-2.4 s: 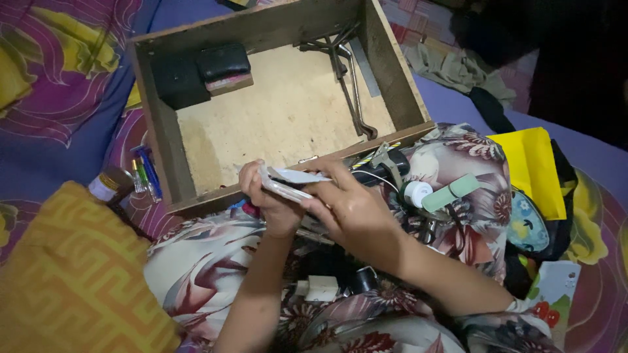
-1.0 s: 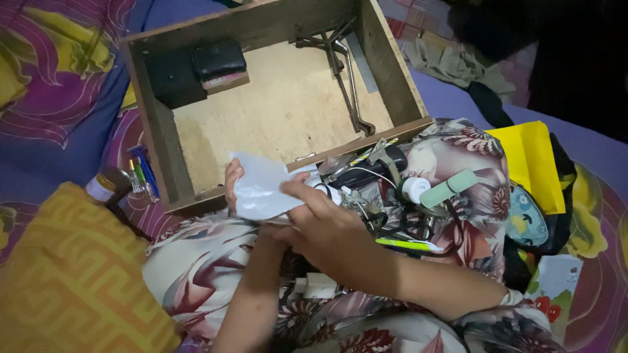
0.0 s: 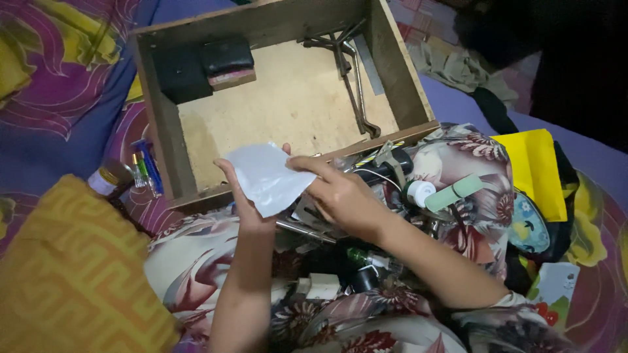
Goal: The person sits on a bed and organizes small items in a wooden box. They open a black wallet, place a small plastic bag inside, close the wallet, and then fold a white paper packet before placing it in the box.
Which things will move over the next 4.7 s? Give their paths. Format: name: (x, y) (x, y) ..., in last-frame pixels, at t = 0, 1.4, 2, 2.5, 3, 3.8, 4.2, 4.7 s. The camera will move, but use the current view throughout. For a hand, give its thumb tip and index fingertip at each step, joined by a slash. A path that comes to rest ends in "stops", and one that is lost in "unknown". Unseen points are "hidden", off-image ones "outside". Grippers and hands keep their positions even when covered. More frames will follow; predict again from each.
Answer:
white paper packet: (268, 177) (255, 164) (250, 163) (252, 166) (255, 165) (244, 151) (239, 149) (246, 164)
white phone with black screen: hidden hidden hidden hidden hidden (286, 136) (282, 137) (290, 207)
left hand: (217, 159)/(263, 143) (210, 149)/(239, 142) (202, 161)/(233, 142) (203, 158)/(233, 142) (204, 158)/(231, 143) (209, 154)/(224, 144) (205, 150)/(220, 142) (208, 154)/(252, 137)
right hand: (300, 189)/(299, 186) (290, 165)/(280, 163) (280, 176)/(285, 168) (281, 171)/(284, 166) (285, 173)/(275, 164) (307, 138)/(302, 135) (301, 138)/(298, 136) (309, 194)/(288, 187)

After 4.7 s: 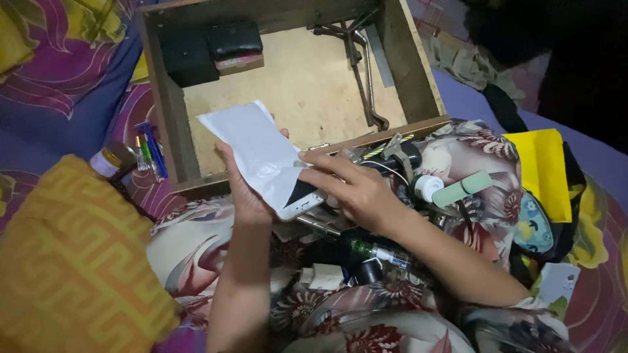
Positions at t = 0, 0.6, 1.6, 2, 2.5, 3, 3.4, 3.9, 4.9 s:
white paper packet: (255, 151) (252, 150) (252, 158) (243, 142) (246, 145) (239, 126) (222, 124) (237, 118) (235, 106)
white phone with black screen: (298, 197) (287, 198) (262, 160) (252, 146) hidden hidden hidden hidden hidden
left hand: (217, 139)/(261, 124) (216, 139)/(267, 125) (223, 140)/(256, 125) (220, 142)/(250, 123) (220, 137)/(246, 124) (254, 156)/(240, 141) (274, 136)/(223, 141) (256, 133)/(215, 137) (257, 126)/(235, 134)
right hand: (320, 184)/(298, 175) (302, 203)/(287, 178) (274, 181)/(279, 175) (252, 121)/(261, 118) (256, 132)/(260, 134) (295, 149)/(291, 145) (277, 132)/(277, 127) (277, 108)/(276, 108) (261, 95)/(271, 91)

